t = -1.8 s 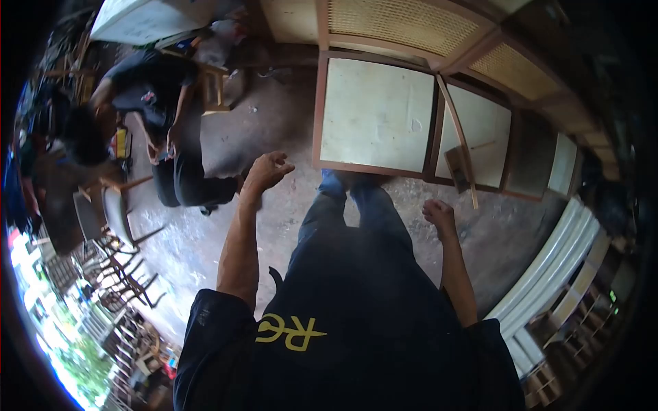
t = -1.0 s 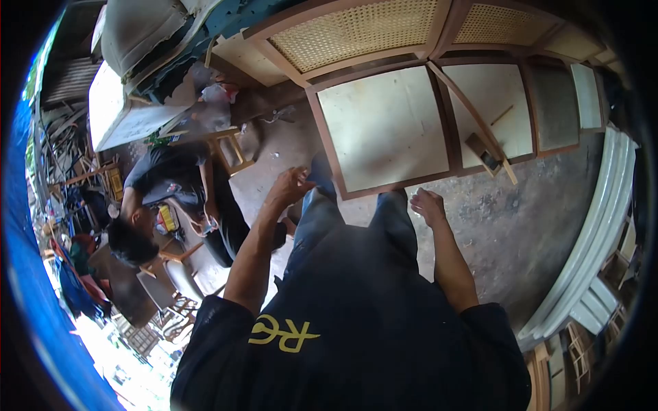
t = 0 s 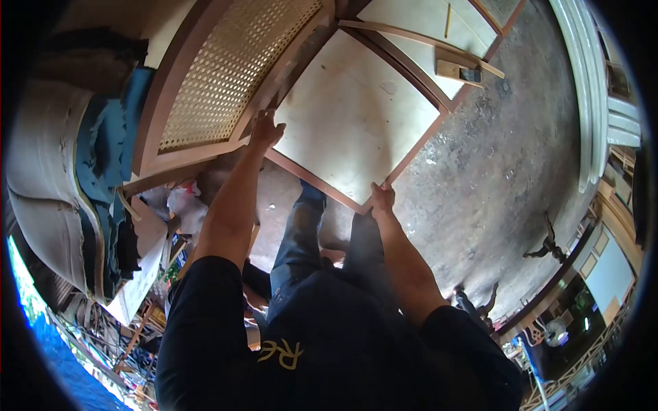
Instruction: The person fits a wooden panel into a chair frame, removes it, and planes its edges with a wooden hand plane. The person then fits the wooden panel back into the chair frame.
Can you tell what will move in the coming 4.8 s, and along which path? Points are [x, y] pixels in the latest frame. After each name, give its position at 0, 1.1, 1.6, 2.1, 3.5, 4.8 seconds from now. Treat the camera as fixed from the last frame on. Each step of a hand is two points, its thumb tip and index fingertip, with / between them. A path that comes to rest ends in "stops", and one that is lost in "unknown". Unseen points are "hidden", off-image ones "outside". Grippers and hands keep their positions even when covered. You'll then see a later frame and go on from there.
left hand: [281, 124]/[271, 107] [277, 119]/[273, 109] [277, 121]/[274, 111] [274, 133]/[262, 119] [339, 180]/[322, 179] [341, 168]/[310, 175]
right hand: [370, 182]/[374, 178] [372, 184]/[383, 182] [372, 185]/[382, 182] [377, 184]/[383, 180] [436, 126]/[441, 118] [422, 101]/[425, 83]

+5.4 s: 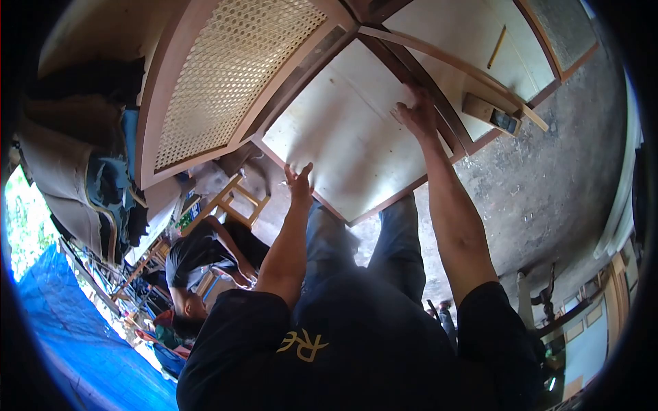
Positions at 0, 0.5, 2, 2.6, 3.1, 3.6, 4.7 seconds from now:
pale square plywood panel: [347, 128] [344, 130] [344, 133] [345, 136] [337, 134] [339, 131] [368, 141]
left hand: [312, 167]/[289, 163] [309, 165]/[291, 163] [312, 164]/[290, 164] [312, 168]/[289, 166] [313, 167]/[289, 165] [312, 168]/[289, 163] [319, 105]/[311, 78]
right hand: [401, 105]/[407, 84] [399, 103]/[405, 84] [400, 100]/[403, 83] [404, 96]/[404, 83] [400, 98]/[404, 83] [393, 103]/[402, 80] [433, 160]/[450, 148]

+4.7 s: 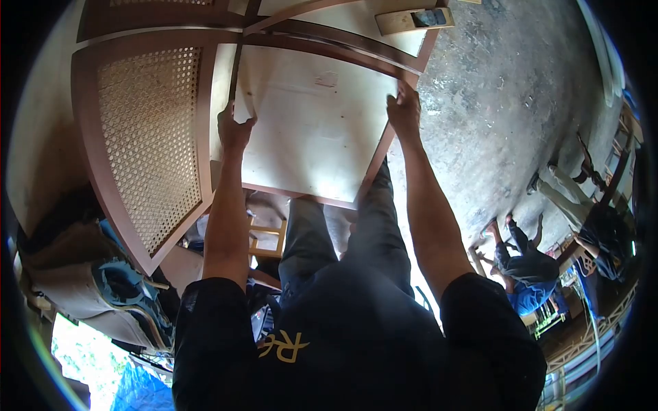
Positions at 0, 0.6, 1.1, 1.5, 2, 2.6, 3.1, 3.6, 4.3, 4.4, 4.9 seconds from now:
left hand: [254, 119]/[233, 101] [256, 119]/[235, 100] [252, 120]/[230, 103] [249, 122]/[230, 107] [247, 122]/[231, 100] [251, 122]/[235, 99] [250, 120]/[232, 101] [250, 121]/[233, 99] [247, 124]/[229, 117] [249, 124]/[231, 117] [250, 125]/[235, 117]
right hand: [388, 98]/[397, 78] [392, 105]/[397, 77] [395, 100]/[401, 69] [381, 100]/[406, 75] [380, 116]/[391, 103] [393, 102]/[391, 69] [391, 90]/[395, 74] [387, 84]/[398, 71] [364, 142]/[381, 128] [364, 142]/[380, 132] [367, 140]/[384, 136]

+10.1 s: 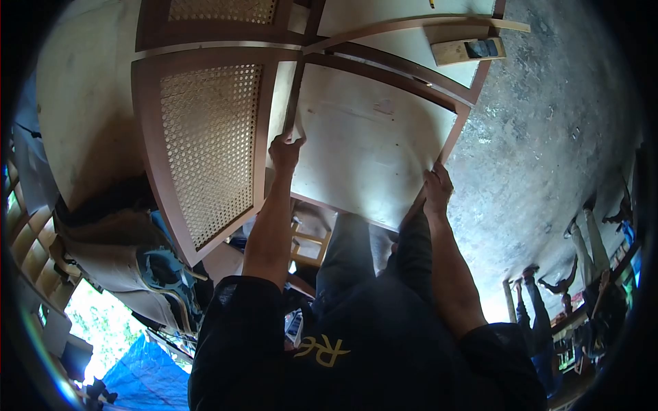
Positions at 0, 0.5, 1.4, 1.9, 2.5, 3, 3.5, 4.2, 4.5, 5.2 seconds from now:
left hand: [305, 140]/[290, 130] [304, 140]/[290, 130] [303, 138]/[290, 129] [304, 138]/[290, 127] [301, 143]/[282, 128] [337, 225]/[323, 220] [333, 228]/[323, 224] [329, 215]/[317, 211] [336, 205]/[323, 205] [330, 206]/[326, 206]
right hand: [426, 172]/[431, 163] [427, 172]/[431, 162] [428, 172]/[432, 160] [428, 171]/[431, 160] [434, 170]/[440, 161] [466, 183]/[466, 174] [455, 193]/[454, 184] [406, 159]/[411, 144] [372, 96]/[374, 75] [368, 98]/[372, 83]

